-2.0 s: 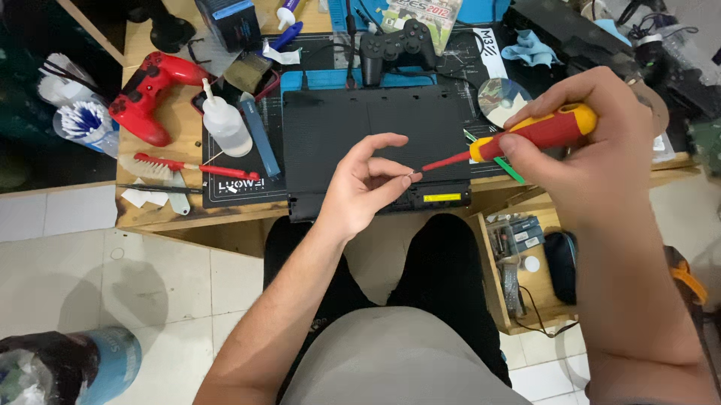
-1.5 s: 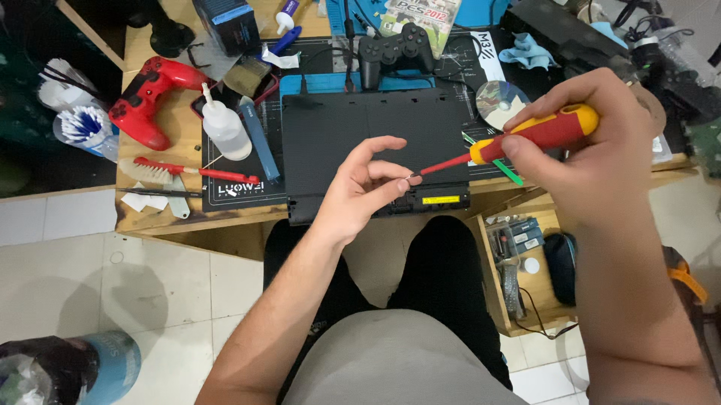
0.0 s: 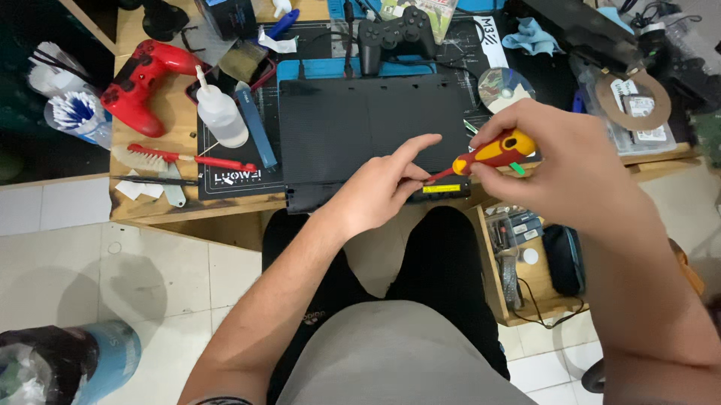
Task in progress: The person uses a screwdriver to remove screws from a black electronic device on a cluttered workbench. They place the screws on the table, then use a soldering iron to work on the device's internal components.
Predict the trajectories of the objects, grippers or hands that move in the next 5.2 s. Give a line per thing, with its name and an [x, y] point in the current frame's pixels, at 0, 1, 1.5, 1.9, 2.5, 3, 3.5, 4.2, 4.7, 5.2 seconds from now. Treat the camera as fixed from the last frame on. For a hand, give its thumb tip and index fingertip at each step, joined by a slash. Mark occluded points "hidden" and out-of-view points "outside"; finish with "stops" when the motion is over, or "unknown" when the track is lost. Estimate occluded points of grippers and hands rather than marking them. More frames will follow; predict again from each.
red and yellow screwdriver: [487, 156] [476, 160] [468, 156] [460, 146] [454, 159] [456, 153] [452, 159] [454, 152] [451, 161] [448, 154]
left hand: [419, 185]/[439, 137] [412, 185]/[441, 164] [409, 177]/[443, 156] [450, 180]/[441, 146] [450, 186]/[448, 163] [460, 178]/[447, 117] [447, 179]/[450, 118] [462, 192]/[447, 114] [450, 181]/[449, 128] [455, 177]/[442, 161]
right hand: [479, 167]/[481, 147] [468, 174]/[468, 153] [447, 173]/[472, 136] [446, 166]/[496, 138] [468, 180]/[468, 153] [450, 163]/[520, 150] [469, 175]/[471, 157] [542, 150]/[458, 153] [539, 169]/[494, 152] [487, 170]/[472, 152]

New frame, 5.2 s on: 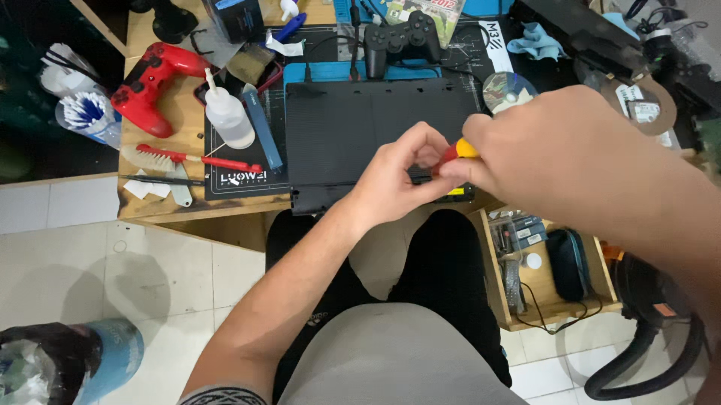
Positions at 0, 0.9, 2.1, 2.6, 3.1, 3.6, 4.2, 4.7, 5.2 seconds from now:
red and yellow screwdriver: [453, 155] [451, 161] outside outside outside outside outside outside outside
left hand: [459, 178]/[447, 162] [455, 180]/[455, 165] [408, 161]/[399, 121] [397, 156]/[395, 125] [398, 153]/[400, 126] [388, 140]/[394, 118] [384, 137]/[387, 118] stops
right hand: [492, 171]/[477, 153] [468, 178]/[476, 154] outside outside outside outside outside outside outside

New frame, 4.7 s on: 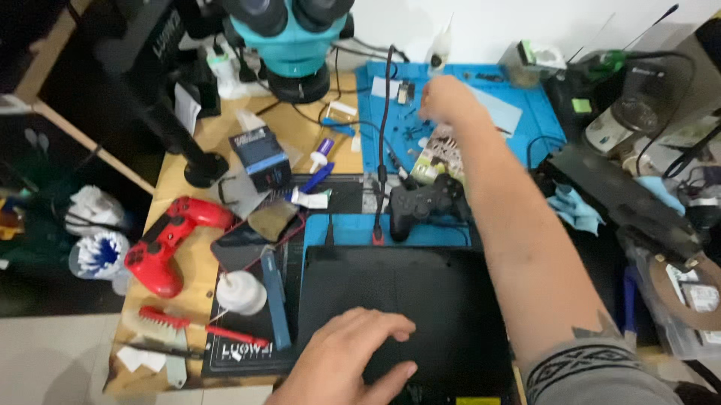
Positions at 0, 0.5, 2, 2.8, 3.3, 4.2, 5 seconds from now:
red and yellow screwdriver: [491, 126] [474, 118] [429, 177] [466, 128] outside outside outside
left hand: [410, 367]/[413, 331] [410, 362]/[415, 324] [361, 281]/[380, 290] [372, 317]/[374, 348] outside outside outside
right hand: [422, 116]/[426, 113] [419, 112]/[404, 116] [404, 180]/[402, 175] [411, 103]/[409, 112] outside outside outside

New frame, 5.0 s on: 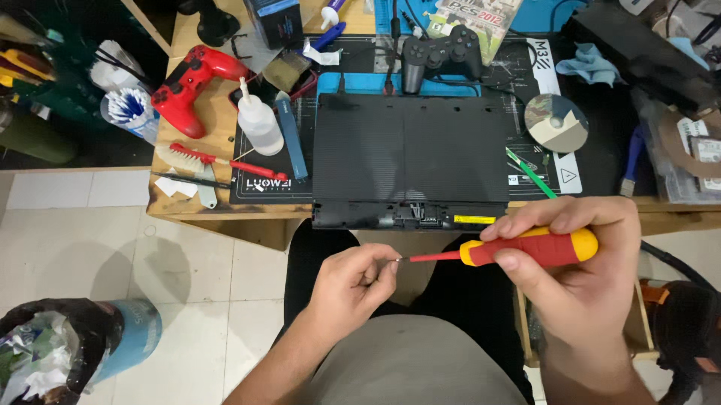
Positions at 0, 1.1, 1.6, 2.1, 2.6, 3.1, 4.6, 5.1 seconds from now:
red and yellow screwdriver: [516, 251] [514, 260] [496, 256] [441, 191] [433, 188] [422, 188] [411, 185] [409, 183]
left hand: [392, 264]/[396, 265] [394, 268]/[397, 266] [392, 251]/[395, 252] [381, 218]/[395, 211] [383, 220]/[393, 212] [424, 209]/[415, 182] [413, 206]/[416, 185] [412, 199]/[409, 189]
right hand: [505, 252]/[562, 230] [507, 258]/[563, 237] [479, 270]/[502, 250] [426, 204]/[431, 187] [416, 202]/[419, 184] [424, 205]/[419, 176] [477, 186]/[460, 178] [471, 197]/[426, 176]

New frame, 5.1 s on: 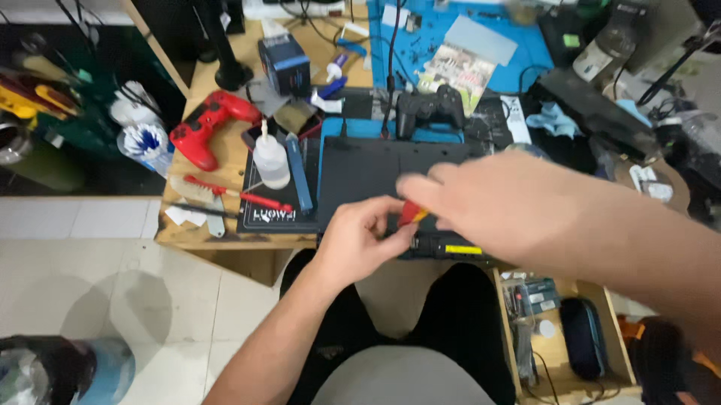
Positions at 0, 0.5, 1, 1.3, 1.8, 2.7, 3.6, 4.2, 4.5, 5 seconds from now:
red and yellow screwdriver: [411, 214] [415, 209] [412, 224] [410, 228] [408, 229] [443, 235] [457, 232] [461, 238] stops
small silver screw: hidden hidden hidden hidden hidden [342, 247] [363, 244] [364, 252] stops
left hand: [412, 229]/[409, 220] [421, 233]/[406, 229] [412, 237]/[415, 220] [421, 240]/[419, 223] [424, 240]/[424, 222] [324, 238]/[348, 203] [354, 246]/[370, 235] [363, 258]/[368, 254] stops
right hand: [465, 226]/[425, 208] [425, 220]/[452, 204] [473, 223]/[442, 216] [471, 230]/[436, 223] [458, 228]/[441, 223] [450, 247]/[464, 219] [465, 240]/[480, 218] [469, 243]/[487, 221] [469, 245]/[484, 224] [466, 238]/[482, 216]

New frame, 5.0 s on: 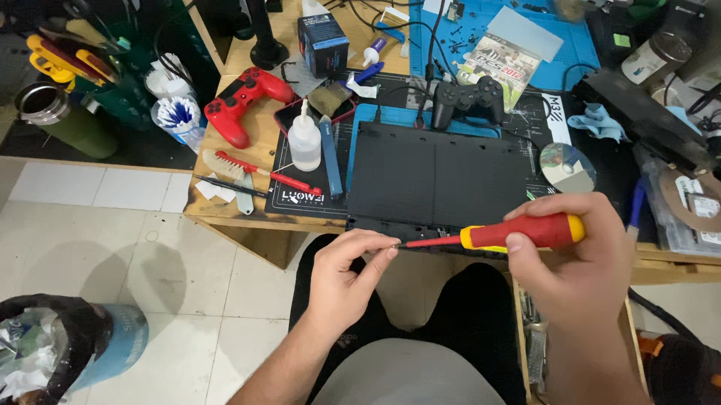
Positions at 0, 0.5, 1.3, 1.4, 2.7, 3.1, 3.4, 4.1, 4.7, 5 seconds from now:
red and yellow screwdriver: [507, 235] [463, 229] [388, 197] [387, 197] [357, 184] [355, 191] [356, 197] [355, 187] [354, 187] [358, 192]
small silver screw: [395, 245] [373, 236] [350, 224] [349, 225] hidden hidden hidden hidden hidden hidden
left hand: [392, 250]/[399, 247] [379, 250]/[378, 223] [335, 213]/[339, 212] [336, 214]/[341, 215] [372, 206]/[355, 204] [352, 208]/[362, 198] [369, 218]/[349, 188] [363, 213]/[360, 198] stops
right hand: [512, 236]/[533, 214] [471, 241]/[470, 219] [394, 209]/[387, 189] [392, 209]/[387, 191] [379, 179]/[401, 178] [406, 175]/[384, 179] [386, 185]/[380, 169] [351, 199]/[379, 171] [332, 205]/[385, 180] [361, 184]/[387, 162]

